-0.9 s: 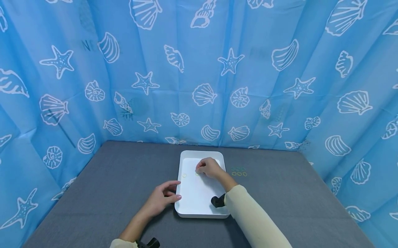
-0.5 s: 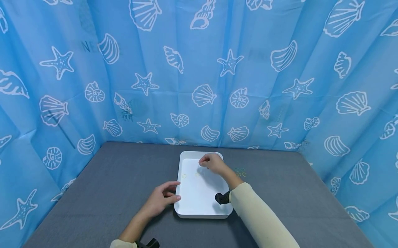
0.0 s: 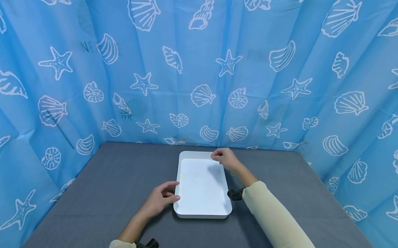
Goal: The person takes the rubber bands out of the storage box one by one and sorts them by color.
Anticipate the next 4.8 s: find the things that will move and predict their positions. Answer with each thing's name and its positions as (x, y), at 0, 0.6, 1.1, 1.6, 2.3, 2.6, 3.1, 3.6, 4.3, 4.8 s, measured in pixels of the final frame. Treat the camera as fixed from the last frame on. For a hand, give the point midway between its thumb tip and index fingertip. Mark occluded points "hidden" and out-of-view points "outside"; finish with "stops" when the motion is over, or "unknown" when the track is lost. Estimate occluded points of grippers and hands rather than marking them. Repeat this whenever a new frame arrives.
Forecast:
green rubber band: (211, 159) (227, 163) (236, 168) (244, 169) stops
right hand: (216, 158) (233, 161) (241, 166) (248, 167) (251, 169) (252, 168) (248, 159) (236, 151) (215, 151) (201, 159)

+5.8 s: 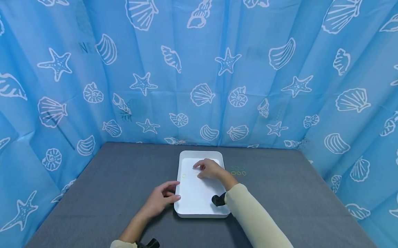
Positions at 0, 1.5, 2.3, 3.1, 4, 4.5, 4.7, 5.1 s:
yellow rubber band: (198, 174) (198, 174) (205, 167) (221, 166) (241, 174) (248, 177) (248, 177) (249, 174)
right hand: (199, 173) (202, 173) (208, 164) (225, 164) (246, 173) (253, 175) stops

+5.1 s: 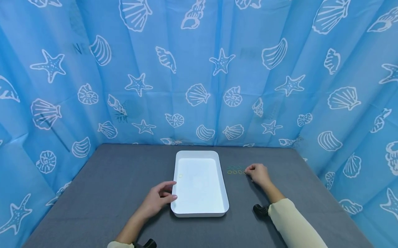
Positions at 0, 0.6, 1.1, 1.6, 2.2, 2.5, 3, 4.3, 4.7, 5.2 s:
right hand: (250, 172) (249, 172) (250, 170) (246, 163) (233, 152) (224, 150) (211, 149) (187, 161) (182, 175) (184, 178)

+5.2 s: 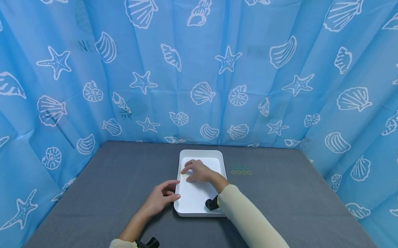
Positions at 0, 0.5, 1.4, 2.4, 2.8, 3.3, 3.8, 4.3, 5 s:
yellow rubber band: (184, 175) (184, 175) (186, 177) (194, 172) (207, 169) (221, 173) (234, 177) (244, 179) (253, 175)
right hand: (188, 177) (188, 177) (191, 177) (199, 170) (211, 168) (226, 170) (239, 174) (248, 177) (258, 174)

